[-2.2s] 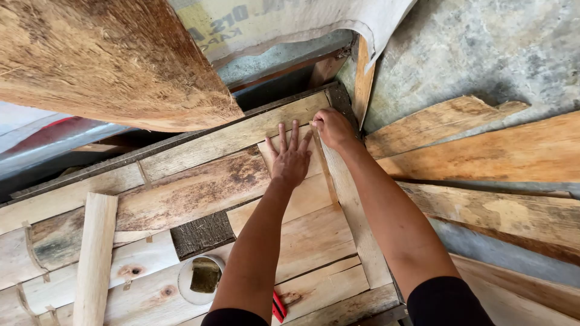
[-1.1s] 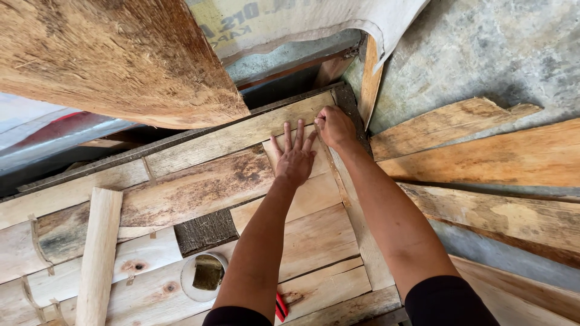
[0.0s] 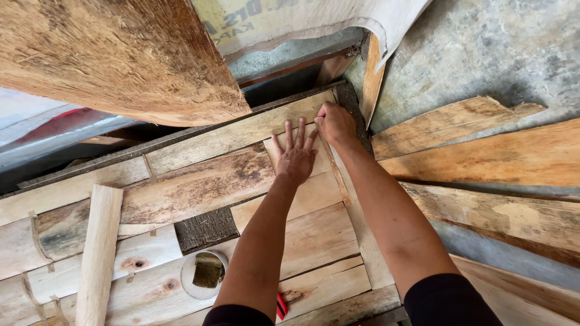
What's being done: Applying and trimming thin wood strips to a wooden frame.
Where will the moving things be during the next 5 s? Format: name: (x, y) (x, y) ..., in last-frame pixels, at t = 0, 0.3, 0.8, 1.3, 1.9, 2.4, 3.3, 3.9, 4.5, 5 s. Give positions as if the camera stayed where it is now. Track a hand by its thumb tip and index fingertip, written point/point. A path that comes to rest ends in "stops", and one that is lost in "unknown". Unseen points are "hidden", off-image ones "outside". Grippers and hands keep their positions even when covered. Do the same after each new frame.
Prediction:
left hand: (316, 149)/(315, 129) (316, 148)/(315, 128) (316, 151)/(315, 130) (316, 150)/(316, 130) (316, 151)/(315, 130) (316, 150)/(315, 129) (315, 150)/(315, 130) (315, 152)/(316, 130) (323, 185)/(314, 133) (324, 185)/(314, 132)
right hand: (314, 119)/(321, 117) (316, 118)/(325, 113) (319, 116)/(328, 115) (320, 121)/(332, 120) (318, 128)/(332, 120) (321, 132)/(333, 120) (323, 140)/(332, 128) (323, 150)/(329, 132) (320, 151)/(328, 137) (351, 202)/(343, 187)

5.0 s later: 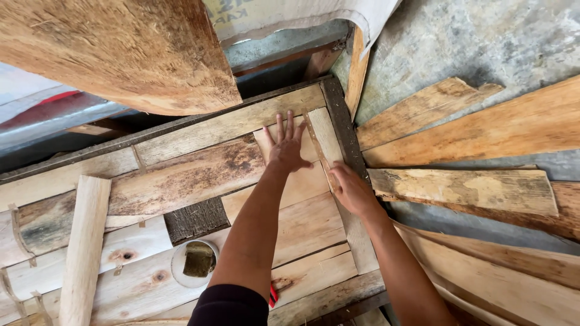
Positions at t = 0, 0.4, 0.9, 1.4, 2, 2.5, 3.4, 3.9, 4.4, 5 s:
right hand: (339, 186)/(332, 172) (336, 193)/(339, 187) (332, 194)/(334, 191) (327, 149)/(329, 146) (312, 134)/(325, 136) (310, 139)/(326, 137) (317, 150)/(326, 133) (317, 162)/(323, 135) (323, 154)/(325, 145) (321, 169)/(327, 156)

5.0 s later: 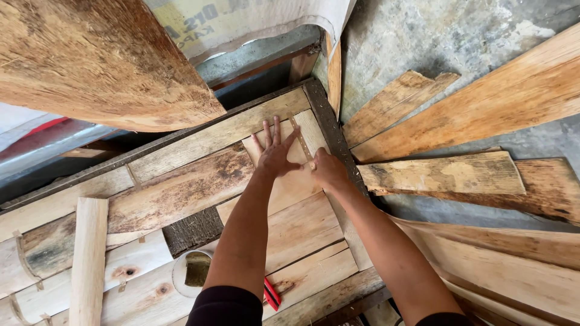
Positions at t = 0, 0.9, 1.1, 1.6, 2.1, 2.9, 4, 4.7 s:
clear plastic cup with sponge: (195, 273) (195, 273) (195, 273) (195, 273) (195, 273) (195, 273) (194, 285) (202, 276)
small piece of brown paper tape: (318, 180) (317, 180) (315, 178) (314, 174) (314, 181) (315, 191) (260, 255) hidden
left hand: (303, 172)/(299, 127) (304, 172)/(311, 151) (298, 174)/(311, 163) (297, 176)/(313, 166) (297, 177)/(312, 168) (298, 204)/(300, 186) (224, 283)/(222, 274) (191, 288)/(183, 273)
right hand: (313, 173)/(318, 160) (317, 172)/(321, 168) (310, 172)/(317, 169) (312, 170)/(316, 171) (309, 181)/(312, 177) (314, 185)/(320, 177) (261, 249)/(258, 239) (219, 277)/(216, 262)

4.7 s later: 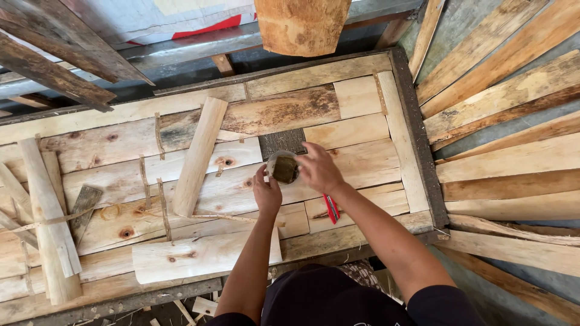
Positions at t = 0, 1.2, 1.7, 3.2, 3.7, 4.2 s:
long narrow pale veneer strip: (403, 142) (411, 133) (407, 131) (405, 120) stops
clear plastic cup with sponge: (284, 168) (292, 154) stops
left hand: (270, 177)/(266, 165) (370, 128)/(369, 112) (374, 117)/(374, 99) (373, 118)/(376, 102) (368, 122)/(380, 101) (368, 123)/(380, 102)
right hand: (299, 169)/(297, 159) (394, 123)/(397, 111) (398, 119)/(402, 108) (393, 117)/(386, 94) (394, 113)/(382, 91) (393, 107)/(384, 87)

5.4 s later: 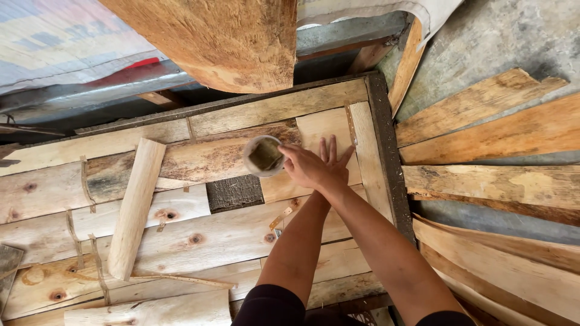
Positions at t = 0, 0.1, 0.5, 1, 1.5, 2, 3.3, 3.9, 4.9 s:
long narrow pale veneer strip: (373, 172) (373, 172) (373, 172) (378, 184) (376, 182) (376, 185) (376, 181) (378, 182) (374, 174)
left hand: (342, 159)/(352, 145) (337, 162)/(352, 145) (338, 171)/(354, 146) (342, 171)/(354, 145) (342, 170)/(352, 144) (342, 164)/(347, 146) (342, 163)/(346, 144) (342, 162)/(346, 144) (343, 158)/(354, 131)
right hand: (284, 162)/(279, 148) (285, 160)/(281, 143) (278, 163)/(276, 151) (360, 147)/(356, 130) (363, 151)/(355, 131) (363, 131)/(369, 125) (355, 144)/(370, 124) (365, 152)/(369, 132) (362, 125)/(366, 116)

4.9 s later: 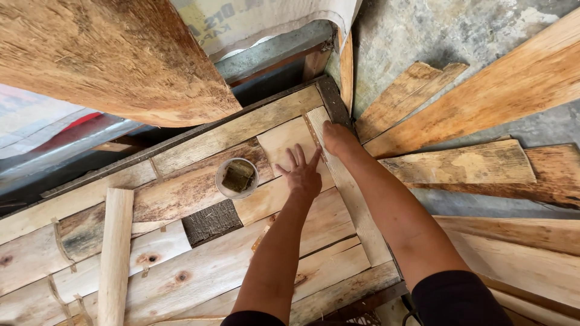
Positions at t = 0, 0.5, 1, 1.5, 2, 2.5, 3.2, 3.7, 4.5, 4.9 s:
long narrow pale veneer strip: (347, 186) (346, 186) (347, 192) (346, 194) (351, 197) (351, 194) (348, 191) (347, 191) (347, 193) (350, 195)
left hand: (313, 176)/(318, 147) (308, 178)/(319, 149) (314, 177)/(308, 152) (308, 205)/(305, 184) (311, 223)/(308, 202) (305, 227)/(313, 206) (303, 226)/(313, 205) (309, 227)/(313, 205) stops
right hand: (327, 139)/(330, 129) (316, 145)/(328, 130) (326, 167)/(327, 143) (329, 159)/(327, 153) (341, 199)/(344, 185) (345, 215)/(351, 206) (342, 215)/(351, 206) (345, 223)/(353, 210) (344, 226)/(350, 210) (340, 228)/(344, 214)

